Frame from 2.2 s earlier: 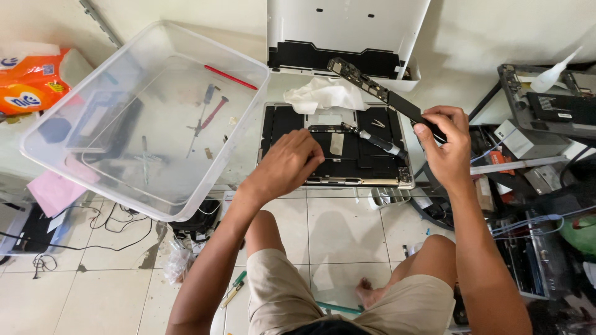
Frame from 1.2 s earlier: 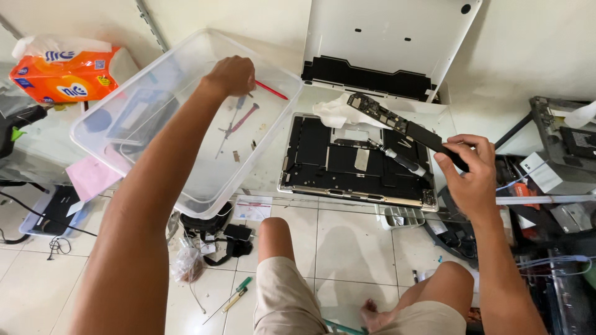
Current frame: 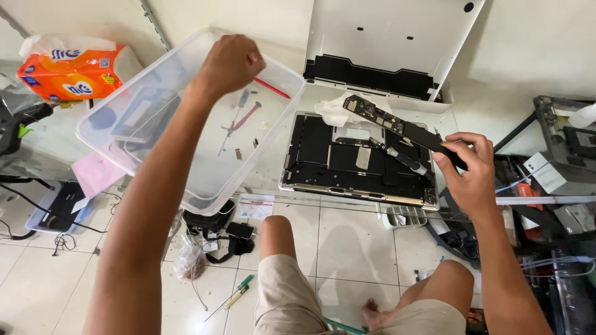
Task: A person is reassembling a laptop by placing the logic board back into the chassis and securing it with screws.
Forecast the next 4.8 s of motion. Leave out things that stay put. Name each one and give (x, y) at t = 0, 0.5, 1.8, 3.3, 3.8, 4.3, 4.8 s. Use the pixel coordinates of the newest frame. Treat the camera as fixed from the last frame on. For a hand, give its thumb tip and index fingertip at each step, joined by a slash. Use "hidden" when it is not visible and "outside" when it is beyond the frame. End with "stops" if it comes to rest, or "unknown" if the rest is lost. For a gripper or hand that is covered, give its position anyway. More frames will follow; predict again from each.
long black logic board: (402, 128) (391, 139) (377, 121) (375, 121) (374, 123) (376, 135) (377, 139)
black and silver screwdriver: (402, 158) (402, 158) (402, 156) (455, 151) stops
black and silver screwdriver: hidden hidden (439, 136) (455, 141) (445, 135) (449, 139) (447, 134)
left hand: (255, 65)/(259, 78) (353, 154)/(350, 124) (328, 152)/(326, 136) (326, 151)/(324, 135) (327, 153)/(325, 137) (330, 157)/(328, 140) (330, 159)/(330, 141)
right hand: (437, 160)/(441, 152) (415, 161)/(420, 150) (410, 166)/(414, 160) (458, 155)/(462, 163) (454, 144)/(457, 147) (456, 136)/(457, 139) (452, 165)/(445, 136)

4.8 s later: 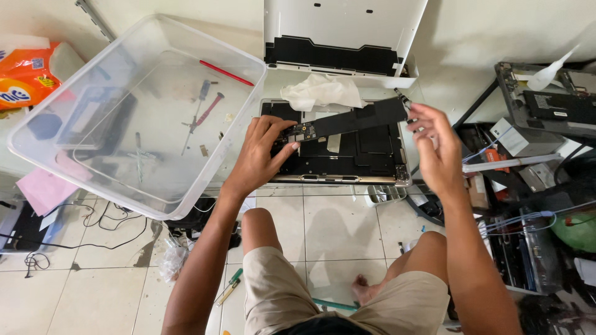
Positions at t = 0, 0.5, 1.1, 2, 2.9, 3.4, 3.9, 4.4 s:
long black logic board: (345, 122) (341, 142) (338, 154) (329, 159) (326, 161) (326, 159) stops
left hand: (299, 147)/(296, 129) (299, 163)/(297, 141) (299, 170)/(298, 150) (290, 176)/(287, 145) (245, 160)/(258, 141) stops
right hand: (420, 142)/(412, 112) (394, 156)/(403, 134) (387, 173)/(393, 140) (379, 180)/(381, 151) (379, 180)/(380, 151) (383, 177)/(385, 147) (386, 174)/(389, 143) (386, 174)/(389, 144)

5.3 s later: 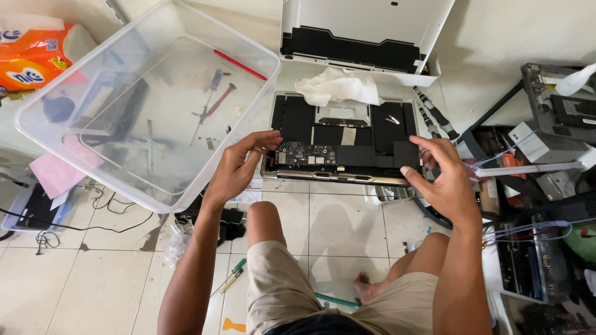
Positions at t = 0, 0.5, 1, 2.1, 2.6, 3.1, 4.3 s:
left hand: (256, 156)/(280, 138) (256, 157)/(279, 140) (258, 157)/(279, 138) (267, 158)/(281, 146) (284, 166)/(287, 150) (288, 167)/(291, 149) (389, 160)/(379, 157)
right hand: (407, 176)/(414, 143) (404, 176)/(410, 145) (406, 175)/(411, 143) (407, 182)/(407, 152) (404, 186)/(406, 156) (437, 167)/(431, 155) (423, 177)/(419, 170)

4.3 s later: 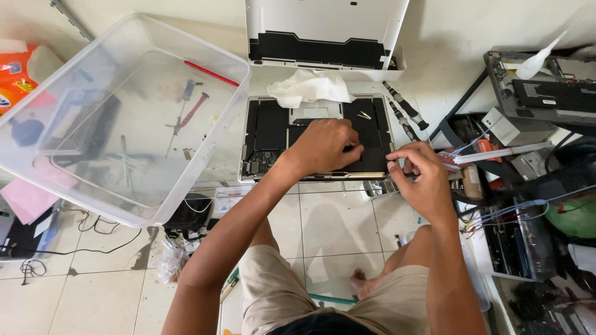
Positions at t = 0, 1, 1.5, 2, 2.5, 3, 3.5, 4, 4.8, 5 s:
left hand: (361, 155)/(353, 153) (321, 171)/(320, 157) (317, 178)/(315, 161) (316, 176)/(313, 159) (318, 175)/(316, 166) (317, 175)/(316, 166) (317, 174)/(316, 166) (316, 173)/(316, 165) (312, 167)/(315, 167) (296, 162)/(309, 157)
right hand: (394, 168)/(390, 162) (399, 170)/(386, 166) (405, 170)/(393, 168) (406, 170)/(390, 166) (405, 174)/(390, 172) (404, 175)/(389, 174) (407, 178)/(389, 174) (408, 178)/(391, 171) (403, 179)/(389, 172) (365, 177)/(351, 166)

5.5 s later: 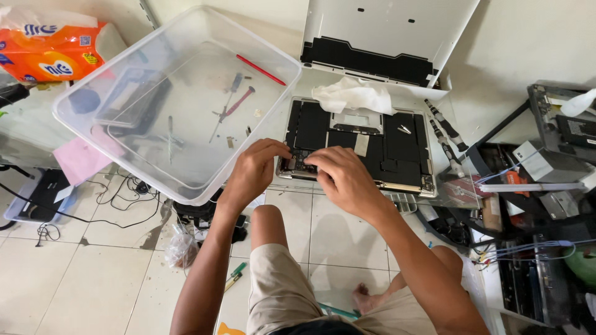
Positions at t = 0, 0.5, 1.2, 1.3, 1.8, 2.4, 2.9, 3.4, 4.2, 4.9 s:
black and silver screwdriver: (446, 148) (446, 148) (446, 148) (446, 148) (446, 148) (446, 148) (446, 148) (446, 148) (458, 130) (441, 146)
left hand: (269, 160)/(292, 163) (269, 162)/(286, 168) (280, 166)/(284, 173) (280, 166)/(286, 172) (272, 165)/(286, 163) (269, 164)/(284, 164) (270, 167)/(283, 167) (273, 165)/(286, 162) (278, 156)/(288, 152) (274, 157)/(286, 150)
right hand: (323, 173)/(308, 168) (313, 176)/(297, 170) (313, 176)/(296, 171) (313, 177)/(297, 172) (309, 173)/(297, 169) (306, 170)/(295, 171) (315, 168)/(295, 160) (446, 161)/(447, 152) (465, 154)/(466, 153) (445, 164)/(452, 166)

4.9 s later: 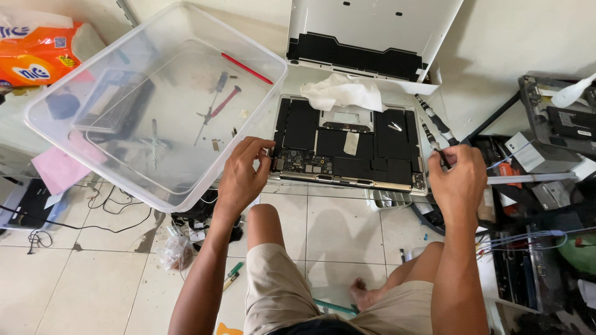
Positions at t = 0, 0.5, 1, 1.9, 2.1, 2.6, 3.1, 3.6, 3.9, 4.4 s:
small silver screwdriver bit: (393, 128) (393, 128) (393, 128) (391, 127) (390, 126) (350, 112) (305, 96) (253, 78) (245, 78) (257, 70)
left hand: (262, 159)/(274, 151) (263, 159)/(276, 148) (265, 159)/(276, 149) (265, 160)/(274, 150) (265, 161)/(274, 150) (246, 154)/(229, 136) (225, 110)/(222, 119) (237, 99)/(237, 100) (241, 98)/(241, 99) (254, 62)/(251, 67)
right hand: (438, 160)/(445, 162) (447, 152)/(446, 154) (436, 155)/(445, 157) (394, 136)/(397, 137) (396, 133)/(400, 131) (368, 118)/(354, 117) (305, 103)/(299, 87) (258, 83)/(258, 84) (253, 86)/(251, 87) (264, 80)/(266, 77)

